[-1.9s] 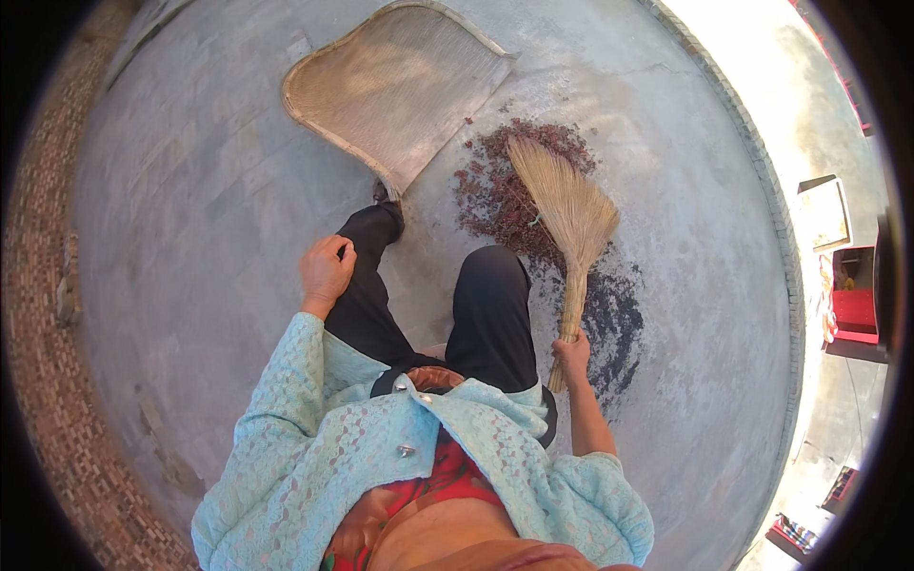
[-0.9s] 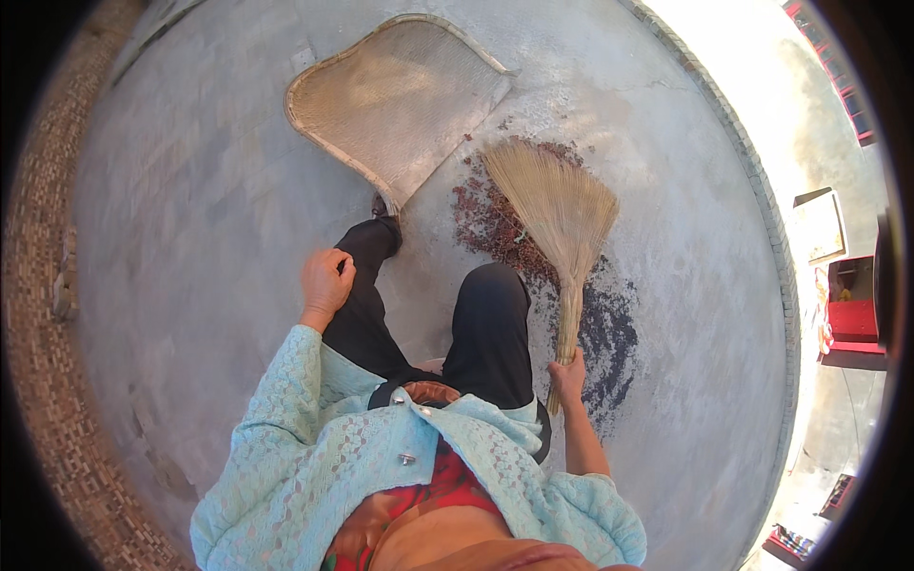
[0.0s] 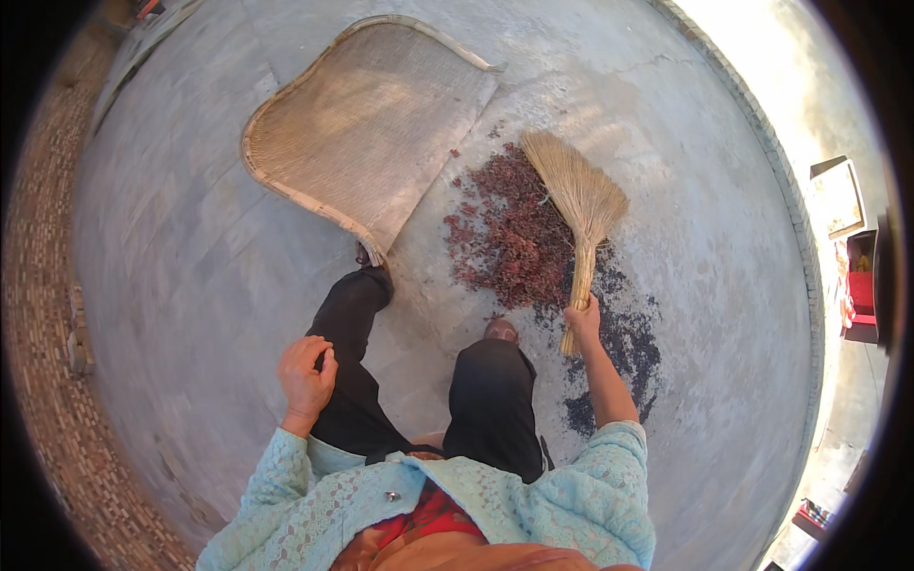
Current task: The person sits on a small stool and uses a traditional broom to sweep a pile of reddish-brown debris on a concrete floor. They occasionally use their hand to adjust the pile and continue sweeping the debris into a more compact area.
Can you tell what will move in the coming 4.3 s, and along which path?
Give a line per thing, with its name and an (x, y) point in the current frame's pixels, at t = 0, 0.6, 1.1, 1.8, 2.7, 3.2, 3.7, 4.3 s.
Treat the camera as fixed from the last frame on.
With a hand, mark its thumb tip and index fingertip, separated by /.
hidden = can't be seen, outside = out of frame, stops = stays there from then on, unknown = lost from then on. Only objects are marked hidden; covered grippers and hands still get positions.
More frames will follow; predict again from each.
straw hand broom: (586, 217) (604, 181) (607, 142) (556, 252) (609, 260) (585, 261) (656, 268) (594, 283)
left hand: (325, 354)/(323, 348) (329, 353)/(327, 348) (324, 361)/(323, 354) (332, 350)/(328, 347) (355, 345)/(347, 336) (493, 353)/(496, 338) (499, 353)/(505, 340) (509, 293)/(501, 261)
right hand: (562, 309)/(577, 292) (582, 297)/(604, 272) (575, 199)/(584, 193) (546, 365)/(562, 347) (566, 385)/(577, 378) (585, 389)/(605, 376) (622, 408)/(643, 398) (584, 425)/(599, 412)

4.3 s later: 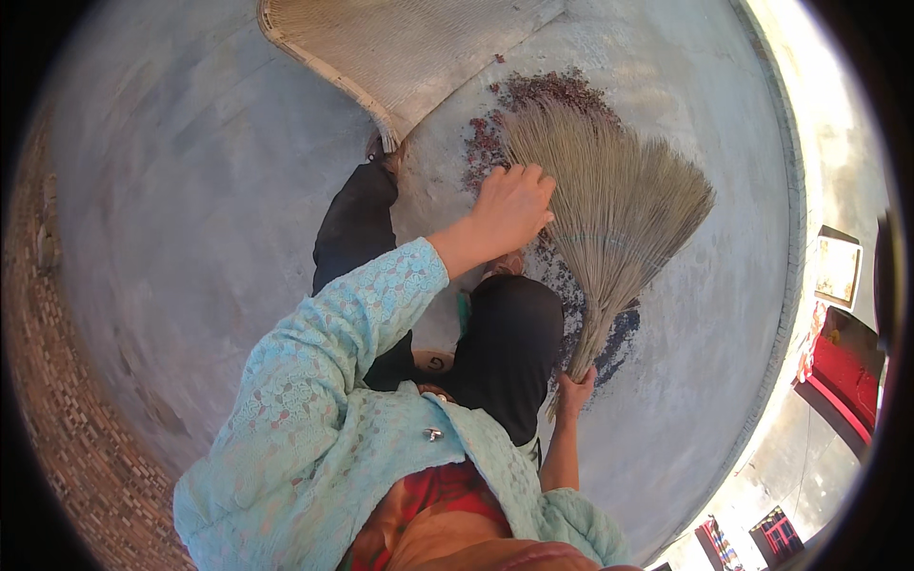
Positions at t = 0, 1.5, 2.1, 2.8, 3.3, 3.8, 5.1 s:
straw hand broom: (607, 236) (744, 353) (394, 73) (358, 87) (341, 72) (434, 58) (572, 156)
left hand: (542, 221)/(543, 186) (534, 170)/(537, 145) (471, 118)/(455, 101) (396, 121)/(381, 103) (420, 110)/(402, 88) (518, 135)/(499, 109) (457, 264)/(477, 222)
right hand: (561, 373)/(578, 364) (612, 381)/(626, 373) (505, 224)/(517, 194) (529, 172)/(556, 168) (523, 177)/(537, 172) (503, 219)/(514, 201) (548, 263)/(560, 260)

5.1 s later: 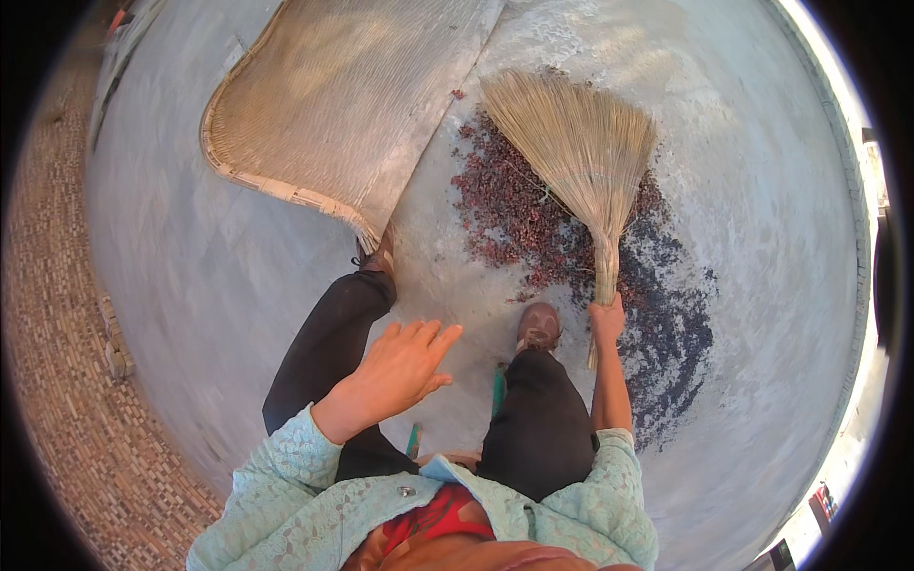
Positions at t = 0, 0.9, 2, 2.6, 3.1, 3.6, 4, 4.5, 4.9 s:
straw hand broom: (588, 171) (531, 185) (553, 166) (617, 175) (547, 194) (524, 211) (523, 195) (556, 170) (559, 150)
left hand: (444, 382)/(456, 331) (436, 377)/(448, 327) (430, 379)/(441, 327) (430, 379)/(441, 327) (429, 378)/(439, 327) (424, 378)/(434, 328) stops
right hand: (593, 306)/(607, 298) (562, 316)/(578, 306) (581, 291)/(593, 280) (594, 312)/(608, 306) (573, 322)/(588, 313) (574, 330)/(587, 319) (583, 316)/(594, 305) (594, 305)/(607, 293) (589, 280)/(602, 269)

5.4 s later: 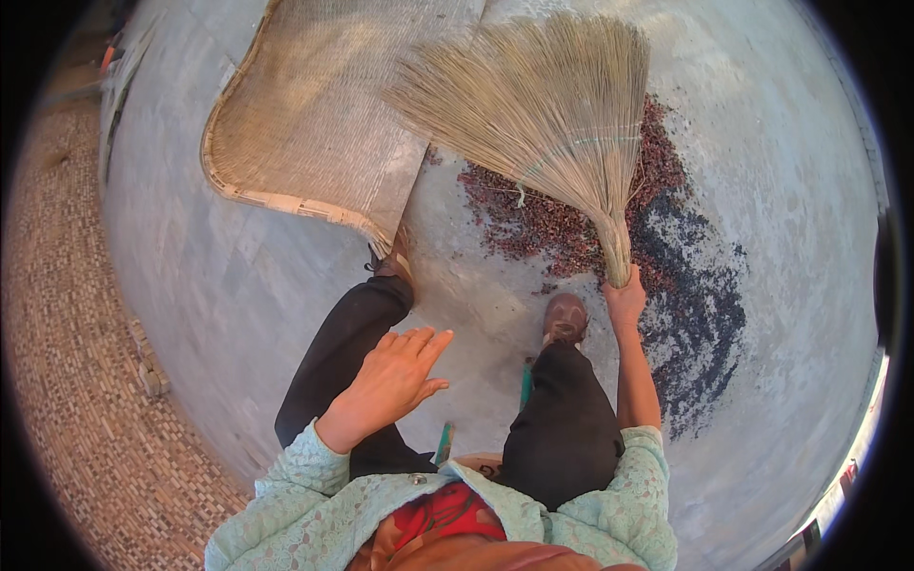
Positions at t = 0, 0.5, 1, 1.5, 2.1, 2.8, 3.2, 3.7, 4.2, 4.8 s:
straw hand broom: (564, 136) (613, 143) (597, 147) (540, 165) (654, 173) (607, 122) (565, 139) (542, 157) (548, 152) (593, 136)
woven winnowing basket: (331, 111) (331, 111) (331, 111) (331, 111) (332, 130) (325, 129) (334, 107) stops
left hand: (444, 385)/(449, 334) (442, 383)/(447, 333) (438, 384)/(444, 335) (379, 271)/(361, 257) (389, 235)/(382, 242) (383, 223)/(368, 226) (387, 333)/(358, 276) (386, 324)/(359, 275) stops
right hand: (608, 282)/(623, 269) (623, 275)/(639, 265) (615, 288)/(629, 275) (601, 304)/(614, 287) (636, 328)/(645, 318) (613, 274)/(626, 262) (599, 290)/(614, 276) (596, 296)/(609, 281) (602, 288)/(614, 274) (617, 286)/(633, 274)

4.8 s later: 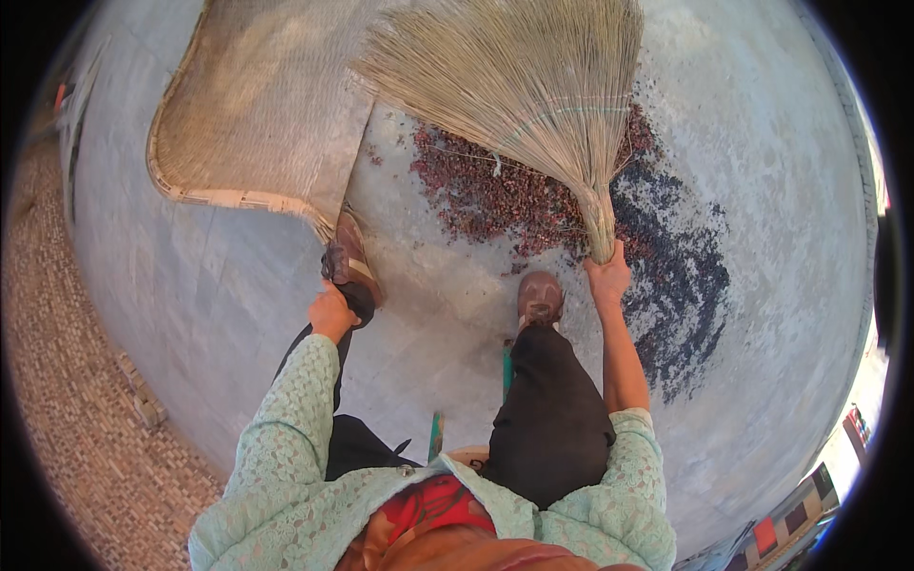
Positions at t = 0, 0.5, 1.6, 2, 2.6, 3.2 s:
straw hand broom: (550, 103) (526, 130) (558, 122) (550, 128) (499, 138) (511, 190)
right hand: (590, 257)/(606, 243) (574, 264)/(588, 251) (591, 270)/(607, 256) (587, 269)/(601, 258) (572, 273)/(585, 257) (600, 310)/(608, 296)

